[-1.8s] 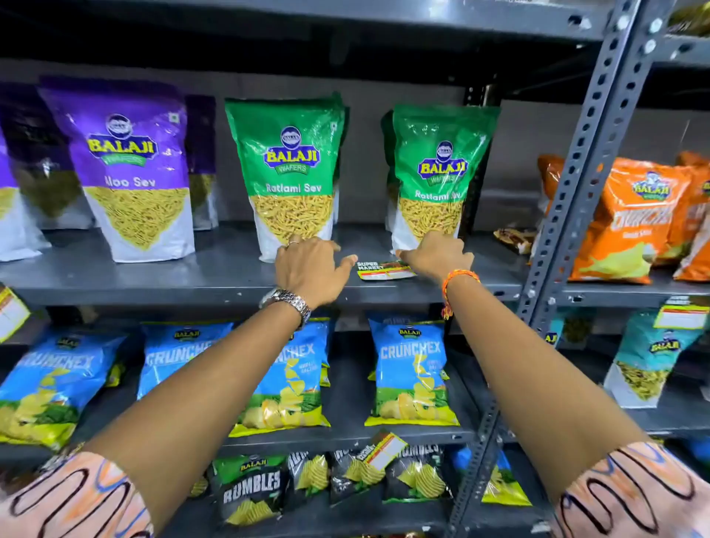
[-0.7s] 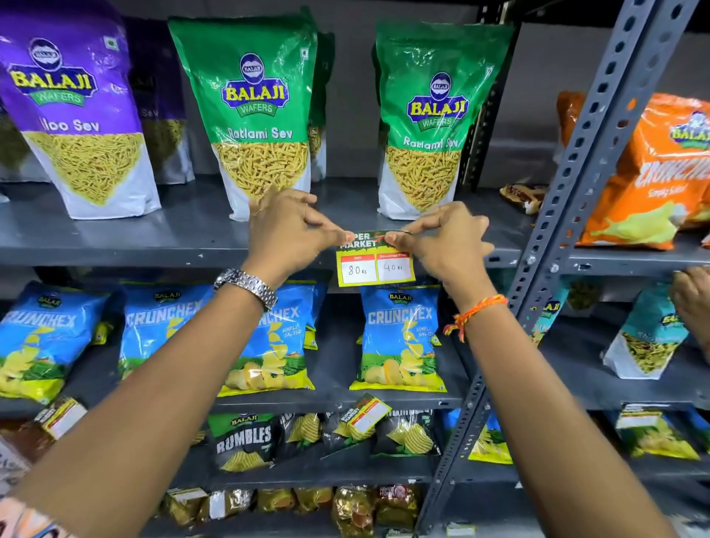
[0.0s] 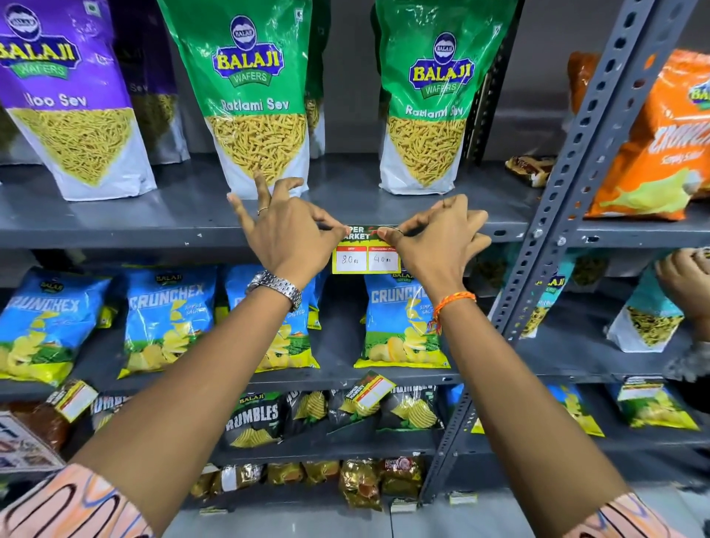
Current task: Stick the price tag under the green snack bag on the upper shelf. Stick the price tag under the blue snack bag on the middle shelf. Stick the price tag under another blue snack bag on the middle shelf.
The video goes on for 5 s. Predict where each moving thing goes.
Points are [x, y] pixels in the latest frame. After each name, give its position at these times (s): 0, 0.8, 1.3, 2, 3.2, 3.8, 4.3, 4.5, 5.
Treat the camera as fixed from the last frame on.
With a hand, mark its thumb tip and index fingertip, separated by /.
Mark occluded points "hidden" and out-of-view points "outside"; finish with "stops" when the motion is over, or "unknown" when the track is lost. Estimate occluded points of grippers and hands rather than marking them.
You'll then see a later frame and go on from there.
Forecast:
yellow supermarket price tag: [369, 392] [369, 392] [369, 392] [365, 397] [358, 400] [446, 404] stops
yellow supermarket price tag: [72, 399] [72, 399] [72, 399] [72, 399] [72, 399] [72, 399] [72, 399] [72, 399] outside
left hand: [346, 224]/[334, 221] [282, 262]/[277, 215] [324, 357]/[322, 359] [344, 400]/[342, 400] [335, 380]/[324, 372] [307, 421]/[319, 409] [171, 406]/[171, 394] [92, 403]/[86, 405] [40, 403]/[46, 406]
right hand: [376, 226]/[401, 236] [395, 217]/[416, 209] [364, 334]/[371, 320] [374, 377]/[375, 376] [384, 387]/[390, 382] [395, 427]/[389, 408] [278, 370]/[279, 361] [170, 368]/[185, 351] [57, 378]/[65, 378]

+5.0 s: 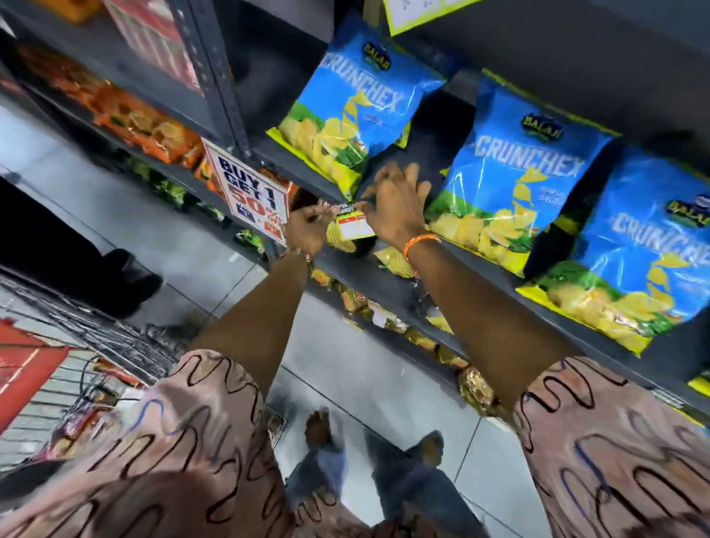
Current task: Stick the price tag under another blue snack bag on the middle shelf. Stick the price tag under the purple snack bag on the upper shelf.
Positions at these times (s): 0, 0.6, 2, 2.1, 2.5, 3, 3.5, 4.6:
yellow supermarket price tag: [354, 223] [321, 216] [319, 222] [315, 218] [308, 215] [314, 241] stops
yellow supermarket price tag: [422, 11] [422, 11] [422, 11] [422, 11] [422, 11] [422, 11] [398, 99] [384, 29]
left hand: [329, 215]/[328, 218] [327, 203]/[321, 202] [327, 208]/[323, 197] [326, 205]/[321, 195] [331, 219]/[317, 202] [324, 236]/[316, 220] [314, 79]/[317, 76] outside
right hand: [362, 205]/[365, 207] [364, 233]/[371, 230] [352, 224]/[379, 218] [352, 221]/[373, 220] [346, 225]/[368, 225] [356, 228]/[371, 230] outside/[441, 3] outside

